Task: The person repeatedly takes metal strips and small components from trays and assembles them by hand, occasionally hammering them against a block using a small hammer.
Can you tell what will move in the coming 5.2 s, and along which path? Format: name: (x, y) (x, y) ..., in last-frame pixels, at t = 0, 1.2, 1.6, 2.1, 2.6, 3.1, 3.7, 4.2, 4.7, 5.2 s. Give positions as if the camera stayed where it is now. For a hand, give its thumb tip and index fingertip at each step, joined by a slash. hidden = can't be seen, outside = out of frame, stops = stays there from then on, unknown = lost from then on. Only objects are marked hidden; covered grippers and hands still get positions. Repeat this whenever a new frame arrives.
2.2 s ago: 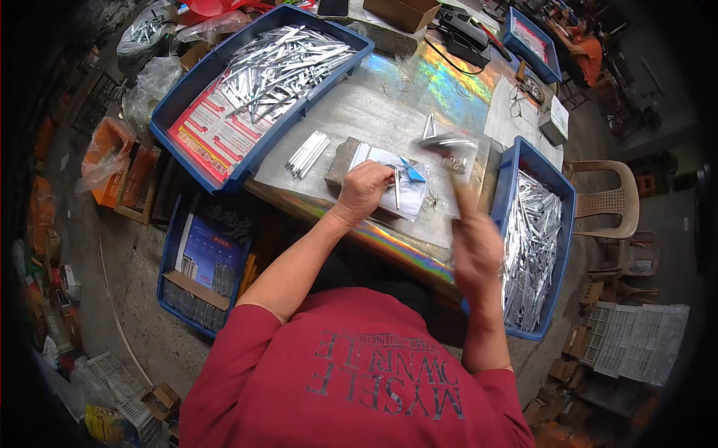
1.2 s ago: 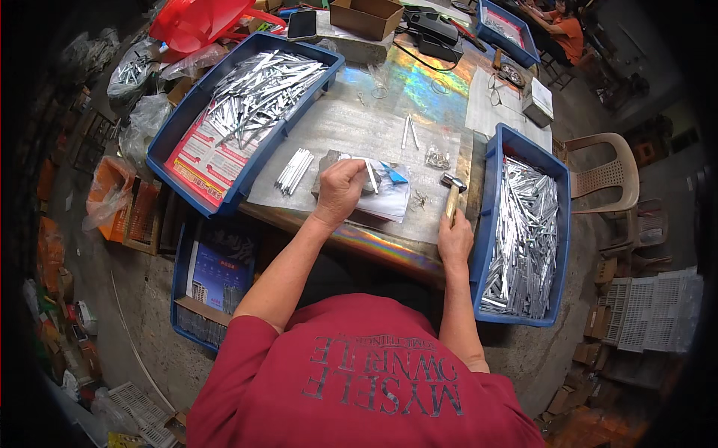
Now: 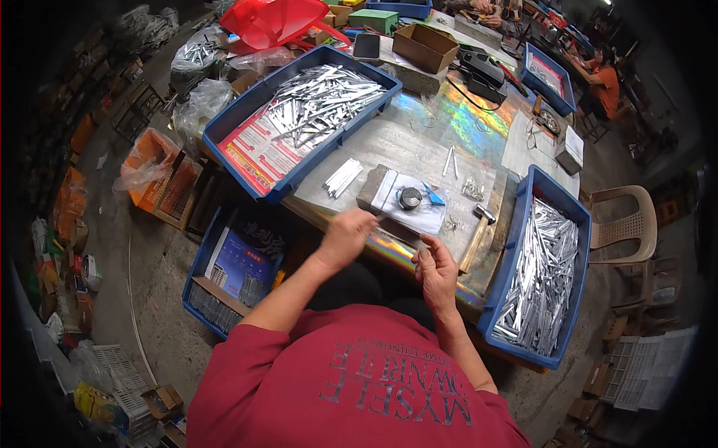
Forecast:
thin silver metal strip: hidden hidden hidden (348, 162) (393, 230) (405, 234) (403, 237) (402, 245) (409, 249) (416, 249)
left hand: (374, 223)/(372, 221) (308, 134)/(307, 133) (306, 139)/(308, 135) (341, 174)/(347, 168) (393, 241)/(396, 244) (401, 250)/(404, 248) (403, 253)/(406, 250) (405, 253)/(409, 256) (413, 257)/(415, 258) (420, 257)/(419, 263)
right hand: (425, 247)/(420, 239) (421, 271)/(416, 270) (423, 271)/(417, 270) (434, 264)/(429, 263) (460, 234)/(460, 234) (459, 238)/(461, 234) (463, 235)/(466, 233) (464, 239)/(463, 234) (450, 247)/(446, 249) (427, 257)/(428, 260)

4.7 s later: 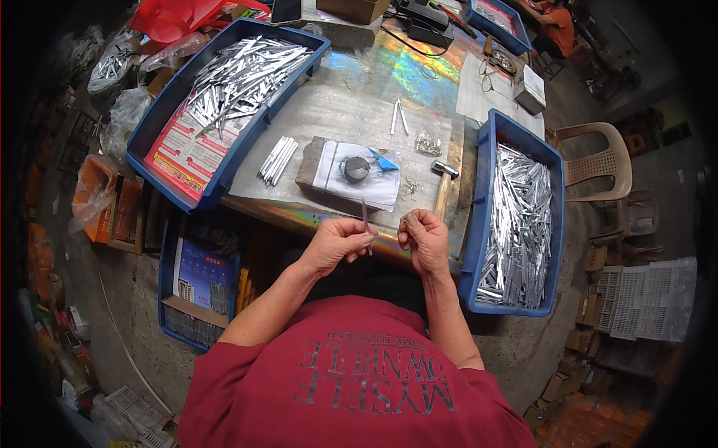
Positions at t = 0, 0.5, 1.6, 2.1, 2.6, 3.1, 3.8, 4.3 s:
thin silver metal strip: (367, 226) (375, 224) (358, 215) (359, 220) (349, 210) (348, 208) (336, 159) (339, 158)
left hand: (372, 234)/(375, 234) (380, 233)/(380, 239) (364, 217)/(369, 214) (369, 225)/(373, 220) (359, 214)/(362, 210) unknown
right hand: (412, 216)/(408, 218) (388, 230)/(390, 232) (387, 230)/(379, 239) (390, 226)/(383, 240) (386, 224)/(378, 229) (383, 225)/(379, 232) (391, 226)/(383, 226) unknown

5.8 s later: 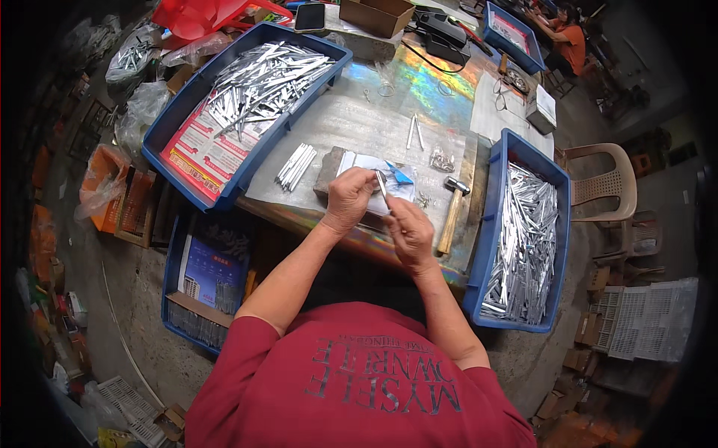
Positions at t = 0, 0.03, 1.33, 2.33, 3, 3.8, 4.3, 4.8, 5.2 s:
small wooden-handled hammer: (452, 214) (452, 214) (435, 180) (456, 205) (452, 216) stops
thin silver metal strip: (380, 184) (382, 184) (387, 182) (379, 167) (393, 217) (405, 235) (399, 222) (290, 167) hidden
left hand: (376, 177)/(377, 174) (376, 178)/(378, 175) (381, 177)/(380, 173) (376, 164)/(376, 160) (385, 211)/(383, 209) (399, 237)/(396, 235) (384, 230)/(381, 226) (283, 168)/(280, 168) (283, 165)/(280, 167)
right hand: (394, 211)/(397, 197) (400, 212)/(404, 197) (435, 219)/(445, 183) (452, 218)/(459, 203) (407, 230)/(417, 209) (415, 231)/(412, 228) (419, 217)/(405, 217) unknown

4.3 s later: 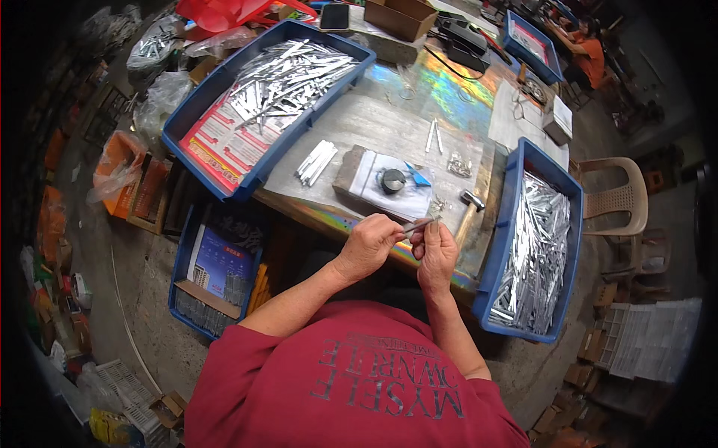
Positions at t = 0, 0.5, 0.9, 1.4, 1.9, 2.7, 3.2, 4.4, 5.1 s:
thin silver metal strip: (415, 226) (310, 167) hidden hidden hidden hidden hidden hidden hidden
thin silver metal strip: hidden hidden hidden hidden (266, 129) (395, 228) (393, 232) (373, 216) (377, 216)
left hand: (400, 233)/(398, 229) (303, 167)/(300, 168) (303, 165)/(300, 166) (272, 153)/(272, 149) (263, 136)/(260, 136) (365, 232)/(363, 229) (388, 231)/(392, 222) (385, 223)/(386, 226) (388, 227)/(390, 229)

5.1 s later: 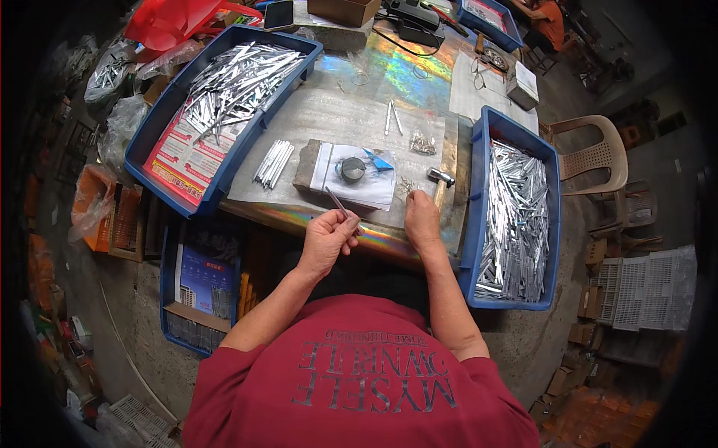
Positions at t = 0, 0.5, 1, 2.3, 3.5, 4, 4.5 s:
thin silver metal strip: (341, 208) (340, 212) (343, 213) (347, 210) (336, 199) (330, 156) (333, 156)
left hand: (354, 218)/(358, 220) (352, 221)/(355, 222) (355, 222)/(357, 225) (356, 211)/(359, 214) (348, 201)/(352, 201) (345, 163)/(345, 163) (346, 162)/(346, 162)
right hand: (410, 197)/(411, 197) (411, 200)/(411, 197) (414, 198)/(411, 201) (378, 224)/(375, 236) (375, 216)/(368, 221) (387, 224)/(379, 225) (389, 226)/(382, 228)

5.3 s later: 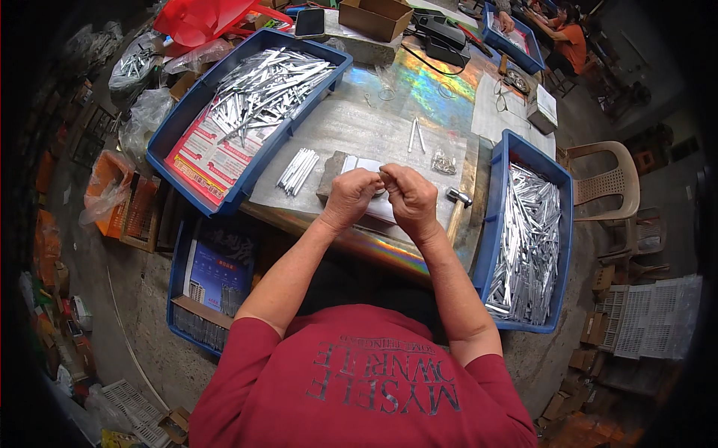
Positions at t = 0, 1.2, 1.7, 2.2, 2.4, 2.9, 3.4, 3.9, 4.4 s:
small wooden-handled hammer: (454, 221) (441, 203) (409, 200) (418, 200) (449, 198) (456, 213) (454, 220) stops
thin silver metal strip: (378, 179) (383, 189) (390, 193) (386, 189) (383, 188) (378, 183) (362, 178) (365, 197) (391, 244)
left hand: (379, 183)/(379, 181) (380, 183)/(378, 181) (380, 184)/(381, 180) (379, 184)/(380, 182) (379, 184)/(379, 182) (374, 179)/(374, 177) (367, 173)/(367, 178) (371, 198)/(373, 205) (385, 243)/(387, 239)
right hand: (385, 179)/(385, 170) (440, 225)/(444, 208) (429, 228)/(437, 191) (427, 230)/(431, 196) (445, 229)/(456, 199) (451, 229)/(457, 211) (449, 226)/(451, 215) (426, 227)/(437, 210) (387, 243)/(390, 236)

